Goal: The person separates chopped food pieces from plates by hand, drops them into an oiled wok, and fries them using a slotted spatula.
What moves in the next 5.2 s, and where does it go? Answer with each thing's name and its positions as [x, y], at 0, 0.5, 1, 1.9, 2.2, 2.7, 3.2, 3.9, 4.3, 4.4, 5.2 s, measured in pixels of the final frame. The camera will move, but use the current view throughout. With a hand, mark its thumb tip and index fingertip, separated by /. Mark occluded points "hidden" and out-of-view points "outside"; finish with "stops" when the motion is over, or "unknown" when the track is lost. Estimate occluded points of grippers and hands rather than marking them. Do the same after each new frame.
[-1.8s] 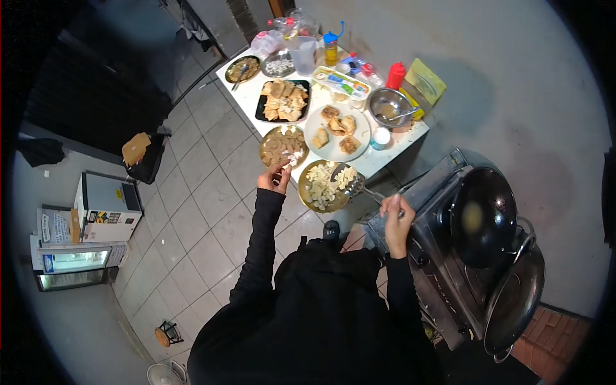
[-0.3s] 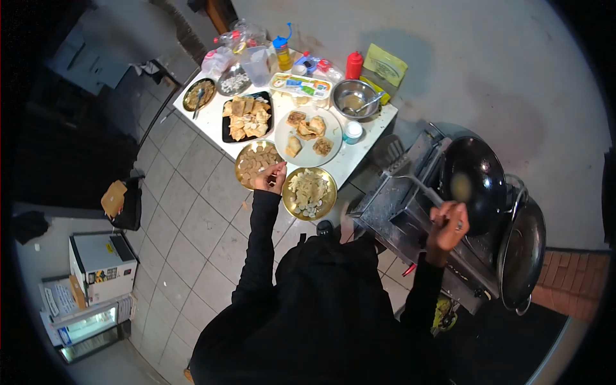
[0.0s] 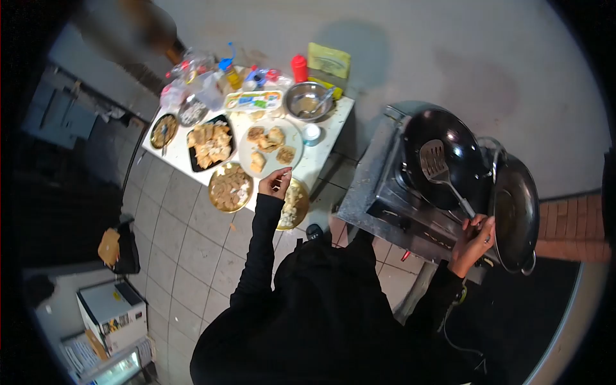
slotted metal spatula: [452, 188] [459, 206] [454, 200] stops
left hand: [290, 172]/[291, 167] [376, 160]/[377, 153] [394, 159]/[394, 153] [293, 216]/[293, 210] [247, 211]/[245, 206] [229, 205]/[214, 202] [226, 203]/[215, 203] [226, 200]/[215, 199] [225, 204]/[217, 201] [225, 207]/[217, 202] [224, 210]/[216, 205]
right hand: [495, 217]/[481, 223] [489, 223]/[483, 225] [478, 214]/[479, 214] [340, 218]/[341, 216] [280, 210]/[279, 210] [244, 191]/[241, 183] [239, 189]/[227, 173] [233, 180]/[228, 174] [240, 174]/[239, 170] [240, 173]/[240, 171] [235, 176]/[236, 172]

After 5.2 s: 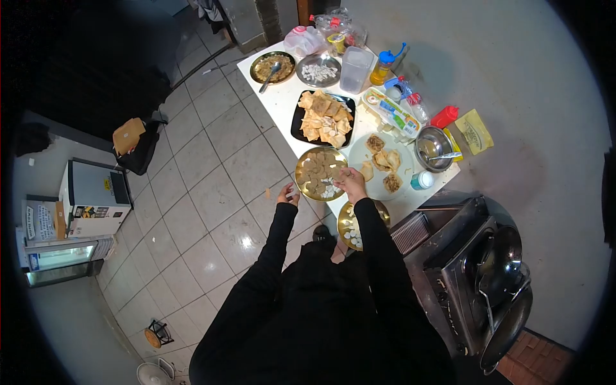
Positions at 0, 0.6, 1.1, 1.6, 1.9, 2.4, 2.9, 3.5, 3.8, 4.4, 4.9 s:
small bunch of brown meatball slices: [338, 176] [338, 173] [341, 172] [370, 185] [453, 244] [487, 274] [489, 260] stops
left hand: [298, 190]/[291, 179] [297, 191]/[294, 183] [295, 186]/[294, 180] [314, 177]/[312, 170] [375, 184]/[377, 173] [430, 210]/[434, 199] [430, 211]/[432, 200] [393, 207]/[395, 199] [338, 196]/[339, 189] [315, 183]/[310, 166] [325, 176]/[328, 163]
right hand: [339, 171]/[340, 166] [338, 169]/[339, 165] [341, 168]/[342, 165] [370, 178]/[370, 177] [458, 239]/[458, 239] [492, 273]/[493, 273] [520, 275]/[522, 272] [428, 238]/[427, 232] [366, 201]/[364, 192] [335, 178]/[332, 163] [335, 175]/[337, 164]

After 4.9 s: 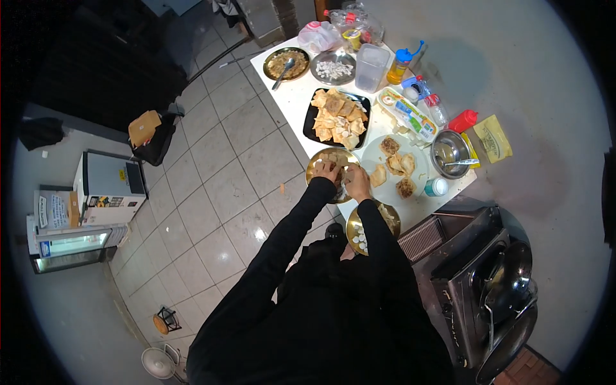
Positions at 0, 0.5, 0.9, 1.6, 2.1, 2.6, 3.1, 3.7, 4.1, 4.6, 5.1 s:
few round brown meatball slices: hidden hidden hidden [342, 175] [345, 176] [340, 178] [358, 173] [484, 290] [523, 307] [515, 284] [513, 282]
few round brown meatball slices: hidden hidden hidden hidden hidden [321, 166] [341, 176] [481, 278] [518, 290] [517, 270] [516, 269]
left hand: [337, 178]/[340, 164] [333, 176]/[338, 167] [333, 179]/[338, 168] [337, 182]/[338, 166] [339, 176]/[340, 164] [327, 158]/[323, 154] [349, 174]/[353, 166] [482, 282]/[485, 278] [519, 285]/[520, 282] [516, 263]/[517, 261] [516, 262]/[516, 258]
right hand: [347, 177]/[349, 166] [347, 179]/[348, 173] [346, 176]/[349, 171] [347, 180]/[351, 166] [346, 180]/[347, 168] [345, 182]/[342, 168] [359, 172]/[358, 163] [484, 290]/[485, 289] [523, 305]/[525, 302] [516, 282]/[516, 281] [514, 279]/[514, 279]

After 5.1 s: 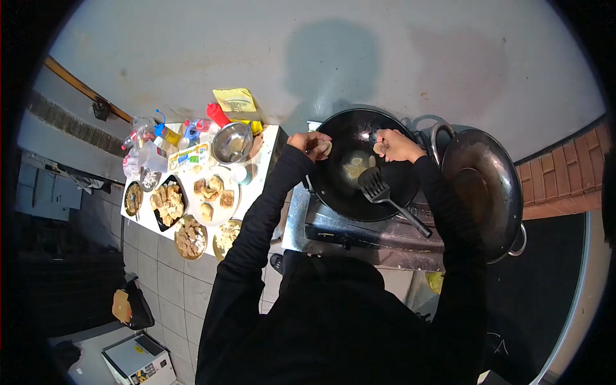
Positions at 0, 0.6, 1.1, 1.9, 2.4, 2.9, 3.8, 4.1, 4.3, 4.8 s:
slotted metal spatula: [393, 202] [393, 202] [393, 202] [394, 204] [420, 196] [375, 180] [396, 161] [387, 160] [394, 167] [387, 157]
few round brown meatball slices: [379, 149] [381, 148] [361, 167] [361, 167] [361, 167] hidden hidden hidden hidden hidden
few round brown meatball slices: [325, 148] [334, 149] [340, 157] [358, 170] [359, 177] hidden hidden hidden hidden hidden
left hand: [326, 142]/[328, 138] [336, 144]/[335, 141] [342, 152]/[337, 150] [354, 171]/[359, 162] [334, 154]/[334, 141] [308, 184]/[296, 172] [307, 177]/[299, 179] stops
right hand: [381, 146]/[382, 145] [384, 143]/[387, 145] [394, 141]/[397, 136] [411, 225]/[415, 205] [441, 183]/[442, 188] [389, 168]/[391, 168] [412, 140]/[412, 144] [406, 139]/[405, 143] stops

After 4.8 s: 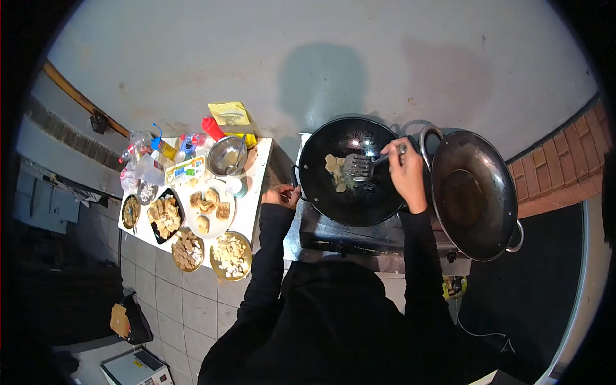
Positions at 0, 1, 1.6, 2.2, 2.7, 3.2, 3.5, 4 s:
slotted metal spatula: [376, 162] [372, 167] [383, 172] [376, 166] [385, 167] [378, 167] [383, 167] [381, 182]
left hand: [300, 186]/[293, 187] [300, 187]/[293, 188] [299, 186]/[292, 189] [300, 187]/[292, 190] [301, 186]/[293, 190] [300, 188]/[295, 191] [296, 188]/[292, 193] [277, 211]/[273, 205]
right hand: [392, 145]/[392, 147] [388, 147]/[389, 149] [392, 147]/[394, 149] [392, 143]/[392, 145] [393, 142]/[395, 145] [386, 147]/[388, 150] [398, 151]/[397, 155] [391, 158]/[392, 164]

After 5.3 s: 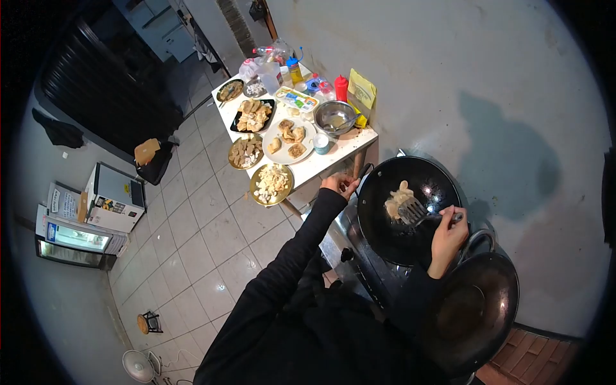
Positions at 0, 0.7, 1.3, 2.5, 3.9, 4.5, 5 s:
slotted metal spatula: [429, 217] [429, 221] [428, 230] [425, 218] [423, 222] [427, 232] [427, 233]
right hand: [452, 203]/[449, 210] [446, 207]/[445, 212] [444, 212]/[444, 216] [446, 206]/[444, 211] [444, 206]/[443, 213] [445, 211]/[444, 217] [446, 218]/[445, 222]

